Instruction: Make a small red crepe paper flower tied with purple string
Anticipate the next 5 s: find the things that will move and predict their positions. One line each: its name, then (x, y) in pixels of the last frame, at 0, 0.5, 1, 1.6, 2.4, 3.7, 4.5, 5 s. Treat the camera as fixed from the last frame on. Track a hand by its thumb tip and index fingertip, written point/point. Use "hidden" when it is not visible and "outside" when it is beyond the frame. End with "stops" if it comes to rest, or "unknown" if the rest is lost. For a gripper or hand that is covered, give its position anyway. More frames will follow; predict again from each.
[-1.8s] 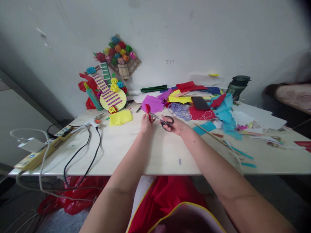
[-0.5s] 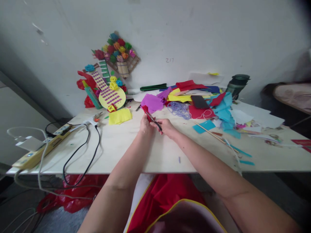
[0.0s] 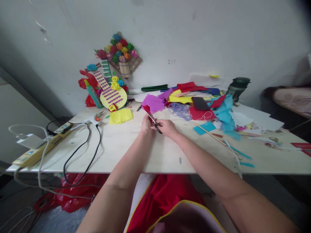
right hand: (153, 127)/(154, 125) (151, 124)/(153, 126) (152, 122)/(158, 126) (152, 121)/(158, 126) (152, 122)/(157, 125) (156, 122)/(159, 126) (158, 128)/(160, 124) (158, 127)/(159, 122)

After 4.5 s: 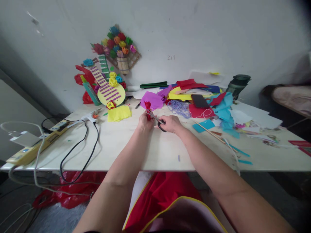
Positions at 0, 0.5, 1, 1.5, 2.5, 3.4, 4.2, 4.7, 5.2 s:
folded red crepe paper: (148, 109) (149, 108) (151, 107) (151, 107) (152, 109) (153, 110) (156, 109) (154, 109) (153, 109)
black-handled scissors: (157, 120) (157, 119) (158, 118) (158, 117) (157, 118) (172, 112) (176, 118) (179, 115) (174, 116)
left hand: (149, 111)/(150, 110) (148, 110)/(151, 109) (153, 109)/(151, 112) (153, 110)/(151, 112) (153, 111)/(153, 112) (152, 110)/(155, 110) (156, 110)/(158, 110) (155, 111)/(155, 110) (152, 109)/(155, 110)
right hand: (157, 125)/(159, 122) (156, 125)/(158, 120) (156, 124)/(158, 120) (156, 123)/(158, 119) (155, 121)/(157, 120) (169, 111)/(174, 112) (177, 119)/(179, 115) (181, 116)/(181, 114) unknown

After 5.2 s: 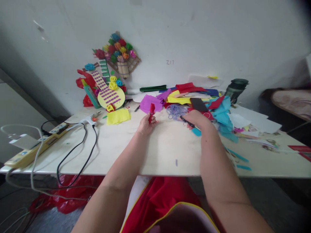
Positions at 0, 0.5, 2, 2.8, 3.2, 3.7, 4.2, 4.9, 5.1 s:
folded red crepe paper: (152, 113) (150, 112) (149, 110) (154, 113) (156, 114) (157, 114) stops
black-handled scissors: (173, 119) (164, 121) (158, 121) (161, 120) (163, 121) (163, 119) (171, 120) (178, 122) (180, 122)
left hand: (150, 112)/(154, 113) (150, 113)/(151, 114) (153, 114)/(149, 107) (155, 115)/(154, 115) (157, 117)/(156, 116) (160, 118)/(161, 113) (159, 116)/(159, 113) (156, 116)/(159, 114) (157, 117)/(160, 115)

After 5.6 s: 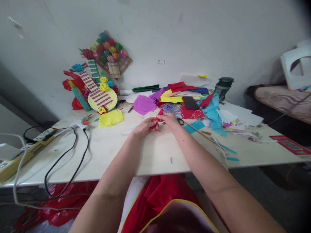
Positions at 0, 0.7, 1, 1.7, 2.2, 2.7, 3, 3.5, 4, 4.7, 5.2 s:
folded red crepe paper: (157, 118) (156, 122) (156, 121) (156, 121) (154, 117) (153, 116) (152, 115) (152, 114) (151, 114) (148, 114) (151, 114)
black-handled scissors: (180, 121) (180, 121) (180, 121) (180, 121) (180, 121) (179, 117) (179, 114) (186, 109) (191, 119) (187, 123) (187, 123)
left hand: (158, 121)/(159, 121) (158, 121)/(158, 123) (157, 120)/(157, 122) (157, 119)/(157, 122) (155, 116)/(153, 119) (154, 116)/(153, 118) (153, 115)/(153, 117) (152, 114)/(153, 116) (152, 114)/(152, 116) (148, 113)/(149, 115) (151, 113)/(154, 112)
right hand: (157, 115)/(159, 118) (156, 118)/(160, 121) (156, 117)/(160, 120) (156, 116)/(158, 118) (177, 116)/(177, 115) unknown

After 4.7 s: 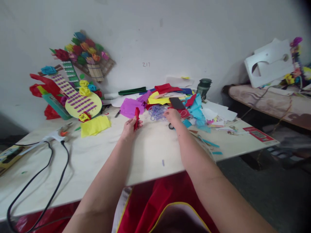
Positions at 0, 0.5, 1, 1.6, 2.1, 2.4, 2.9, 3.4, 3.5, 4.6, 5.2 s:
folded red crepe paper: (137, 118) (139, 118) (133, 118) (130, 117) (129, 117) (130, 118) (124, 117) (122, 118) (122, 117) (114, 117) (117, 116)
left hand: (137, 117)/(138, 118) (140, 117)/(142, 116) (134, 116)/(134, 118) (129, 117)/(131, 115) (129, 116)/(131, 116) (129, 116)/(132, 117) (123, 116)/(124, 115) (121, 115)/(123, 115) (121, 115)/(123, 116) (113, 115)/(116, 115) (117, 114)/(119, 113)
right hand: (164, 114)/(164, 116) (153, 111)/(155, 114) (155, 111)/(157, 113) (152, 115)/(154, 118) (162, 107)/(161, 108) (173, 102)/(170, 105) (162, 109)/(163, 110) (162, 121)/(161, 120) (166, 118)/(165, 117) (165, 112)/(165, 110) (162, 115)/(161, 116)

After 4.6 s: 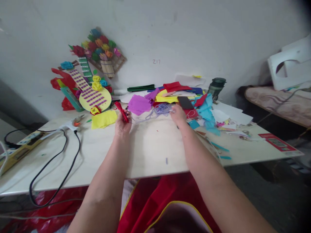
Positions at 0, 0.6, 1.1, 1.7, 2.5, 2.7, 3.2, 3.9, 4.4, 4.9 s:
folded red crepe paper: (122, 112) (125, 111) (122, 99) (123, 109) (136, 107) (145, 108) (130, 110) (139, 109) (143, 113) (145, 117)
left hand: (121, 109)/(123, 110) (125, 109)/(127, 108) (122, 97)/(124, 98) (124, 106)/(125, 107) (138, 106)/(138, 107) (144, 107)/(145, 108) (130, 106)/(130, 109) (139, 109)/(140, 110) (143, 113)/(146, 113) (146, 116)/(147, 118)
right hand: (172, 110)/(172, 109) (169, 114)/(168, 114) (154, 109)/(154, 111) (174, 81)/(173, 76) (158, 101)/(155, 101) (153, 105)/(150, 105) (171, 84)/(169, 84) (155, 99)/(155, 99) (153, 114)/(152, 116) (154, 118)/(154, 119)

